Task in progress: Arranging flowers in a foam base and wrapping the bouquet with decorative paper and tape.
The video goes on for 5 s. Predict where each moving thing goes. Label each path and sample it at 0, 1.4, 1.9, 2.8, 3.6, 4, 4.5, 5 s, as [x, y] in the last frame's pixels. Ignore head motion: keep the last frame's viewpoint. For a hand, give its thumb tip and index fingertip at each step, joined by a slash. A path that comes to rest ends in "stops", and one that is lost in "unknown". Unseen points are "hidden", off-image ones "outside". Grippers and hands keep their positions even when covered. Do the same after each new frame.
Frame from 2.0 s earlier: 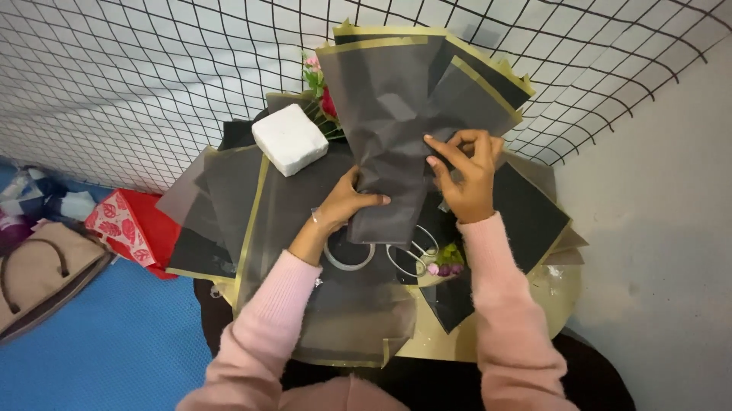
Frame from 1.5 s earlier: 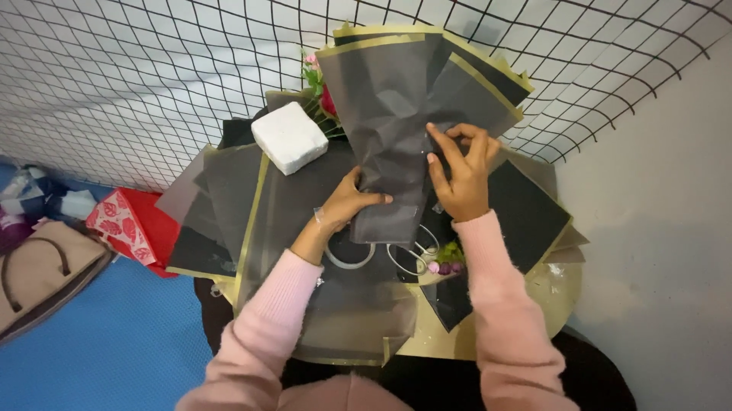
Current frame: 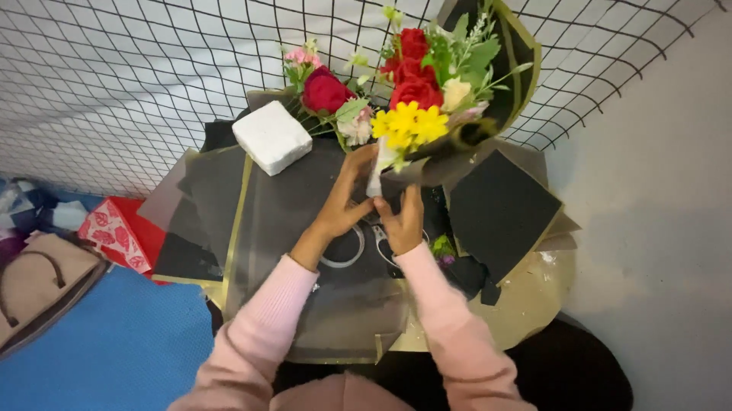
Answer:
wrapped red and yellow bouquet in foam base: [435, 103] [399, 65] [435, 65] [456, 78] stops
scissors: [384, 242] [384, 242] [384, 242] [384, 242] [384, 242] [384, 242] [384, 242] [388, 227]
roll of clear tape: [341, 244] [341, 244] [341, 244] [341, 244] [341, 244] [341, 244] [341, 244] [358, 244]
left hand: [386, 198]/[377, 149] [405, 140]/[368, 113] [426, 135]/[396, 107] [410, 172]/[395, 140] [376, 203]/[377, 197] [377, 202]/[378, 197] [377, 202]/[380, 197] [370, 194]/[374, 189]
right hand: [377, 203]/[402, 170] [504, 171]/[525, 160] [498, 166]/[510, 156] [471, 165]/[470, 161] [380, 209]/[381, 198] [380, 210]/[382, 201] [378, 214]/[380, 204] [371, 233]/[375, 205]

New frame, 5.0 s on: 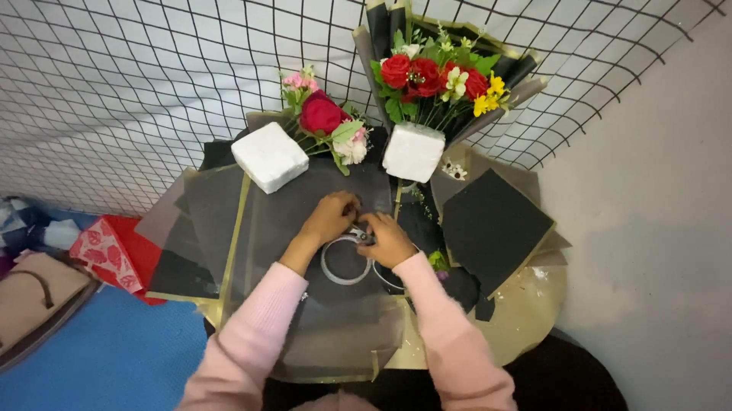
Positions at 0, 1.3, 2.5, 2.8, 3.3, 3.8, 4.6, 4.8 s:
translucent gold-edged wrapping sheet: [324, 289] [323, 270] [389, 296] [444, 262] [481, 167] [429, 165] [496, 173] [518, 181]
scissors: [368, 240] [475, 278] stops
roll of clear tape: [345, 260] [465, 230] [465, 230] [465, 230] [465, 230] [465, 230] hidden hidden
left hand: [356, 211]/[360, 207] [349, 204]/[345, 183] [278, 175]/[283, 174] [322, 229]/[327, 168] [365, 193]/[375, 176] [352, 144]/[354, 135] [360, 237]/[378, 199] [356, 250]/[360, 215]
right hand: [358, 250]/[361, 222] [364, 281]/[374, 287] [477, 258]/[467, 257] [513, 245]/[508, 241] [547, 225]/[539, 192] [550, 257]/[535, 184] [477, 221]/[473, 219] [506, 224]/[504, 223]

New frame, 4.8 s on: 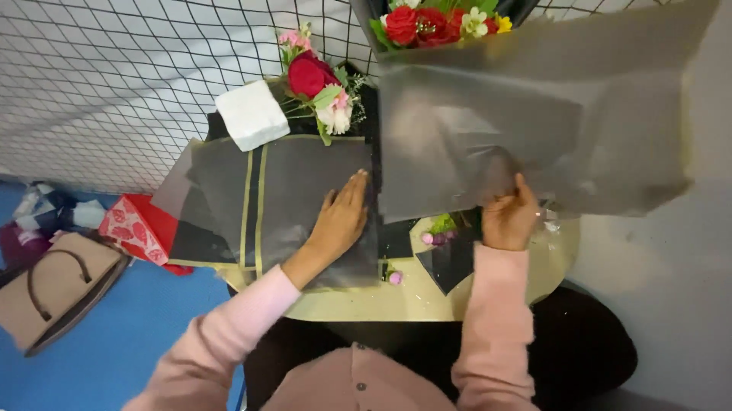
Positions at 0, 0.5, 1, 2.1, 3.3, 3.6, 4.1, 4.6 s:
translucent gold-edged wrapping sheet: [532, 126] [483, 118] [448, 138] [446, 148] [457, 149] [456, 154] [447, 157] [454, 156]
left hand: [364, 211]/[367, 174] [391, 194]/[378, 191] [364, 155]/[362, 154] [355, 156]/[343, 163] [351, 180]/[359, 135] [352, 179]/[357, 136] [372, 177]/[378, 176] [370, 175]/[377, 179]
right hand: [521, 179]/[519, 178] [464, 179]/[455, 176] [376, 186]/[374, 171] [376, 197]/[379, 194] [368, 172]/[367, 167] [371, 164]/[368, 164] [380, 158]/[385, 154] [379, 178]/[385, 161]

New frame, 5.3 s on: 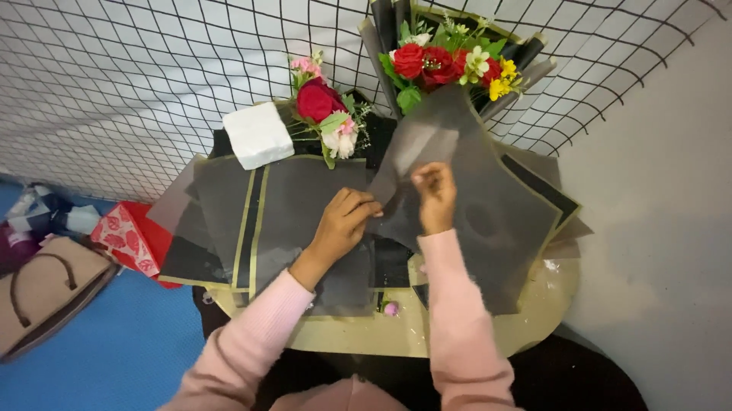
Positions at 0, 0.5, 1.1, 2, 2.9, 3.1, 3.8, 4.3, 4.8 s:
translucent gold-edged wrapping sheet: [469, 200] [356, 190] [333, 185] [339, 192] [339, 190] [338, 190] [338, 177] [339, 174] [335, 171]
left hand: [370, 202]/[382, 208] [252, 157]/[252, 157] [382, 240]/[376, 203] [383, 275]/[386, 213] [387, 262]/[384, 209] [395, 271]/[398, 216] [393, 235]/[393, 230] [388, 225]/[389, 224] [381, 225]/[383, 211]
right hand: [417, 176]/[423, 172] [451, 168]/[460, 163] [416, 197]/[415, 196] [392, 264]/[392, 260] [424, 215]/[427, 211] [423, 220]/[437, 217] [454, 203]/[443, 203] [430, 221]/[438, 210] [416, 225]/[425, 211]

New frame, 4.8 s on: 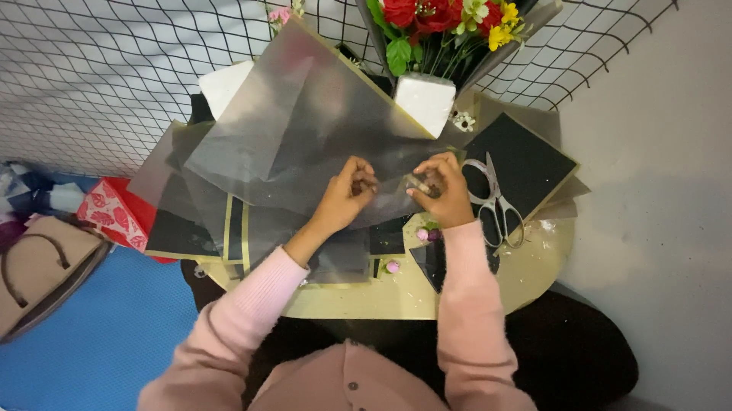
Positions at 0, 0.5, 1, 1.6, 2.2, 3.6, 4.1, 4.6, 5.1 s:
translucent gold-edged wrapping sheet: [320, 135] [315, 136] [307, 151] [306, 162] [296, 173] [306, 151] [304, 147] [324, 171] [325, 168]
left hand: [371, 190]/[372, 176] [383, 192]/[389, 191] [381, 189]/[388, 188] [386, 193]/[390, 196] [381, 187]/[384, 186] [357, 163]/[357, 154] [319, 140]/[323, 136] [366, 208]/[373, 200] [360, 199]/[368, 178]
right hand: [408, 189]/[417, 173] [396, 197]/[406, 180] [393, 195]/[397, 191] [410, 181]/[413, 183] [390, 192]/[398, 188] [471, 165]/[471, 162] [410, 186]/[400, 196] [516, 166]/[491, 178] [379, 225]/[384, 231]

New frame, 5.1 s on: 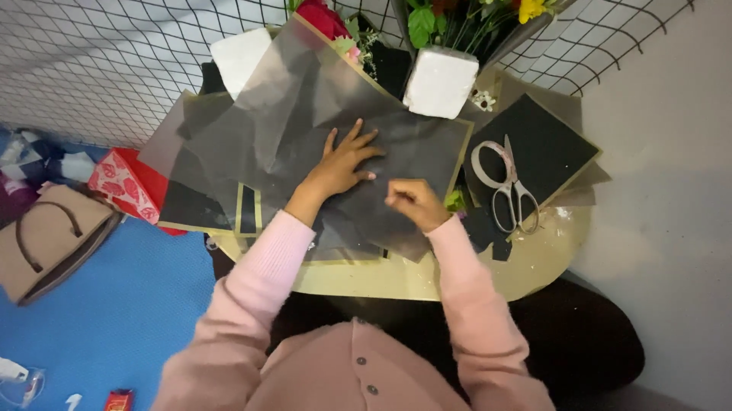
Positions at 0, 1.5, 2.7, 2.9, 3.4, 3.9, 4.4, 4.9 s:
translucent gold-edged wrapping sheet: [337, 143] [344, 144] [344, 144] [344, 144] [344, 144] [350, 153] [431, 144] [401, 138]
left hand: [372, 177]/[380, 156] [374, 173]/[381, 153] [376, 172]/[384, 150] [376, 171]/[384, 149] [373, 164]/[376, 142] [347, 133]/[344, 117] [307, 111]/[291, 108] [360, 162]/[388, 164]
right hand: [390, 203]/[395, 210] [396, 260]/[394, 254] [567, 209]/[575, 206] [574, 211]/[570, 203] [471, 197]/[470, 193] [472, 180]/[475, 193] [586, 145]/[581, 148] [432, 130]/[426, 118]

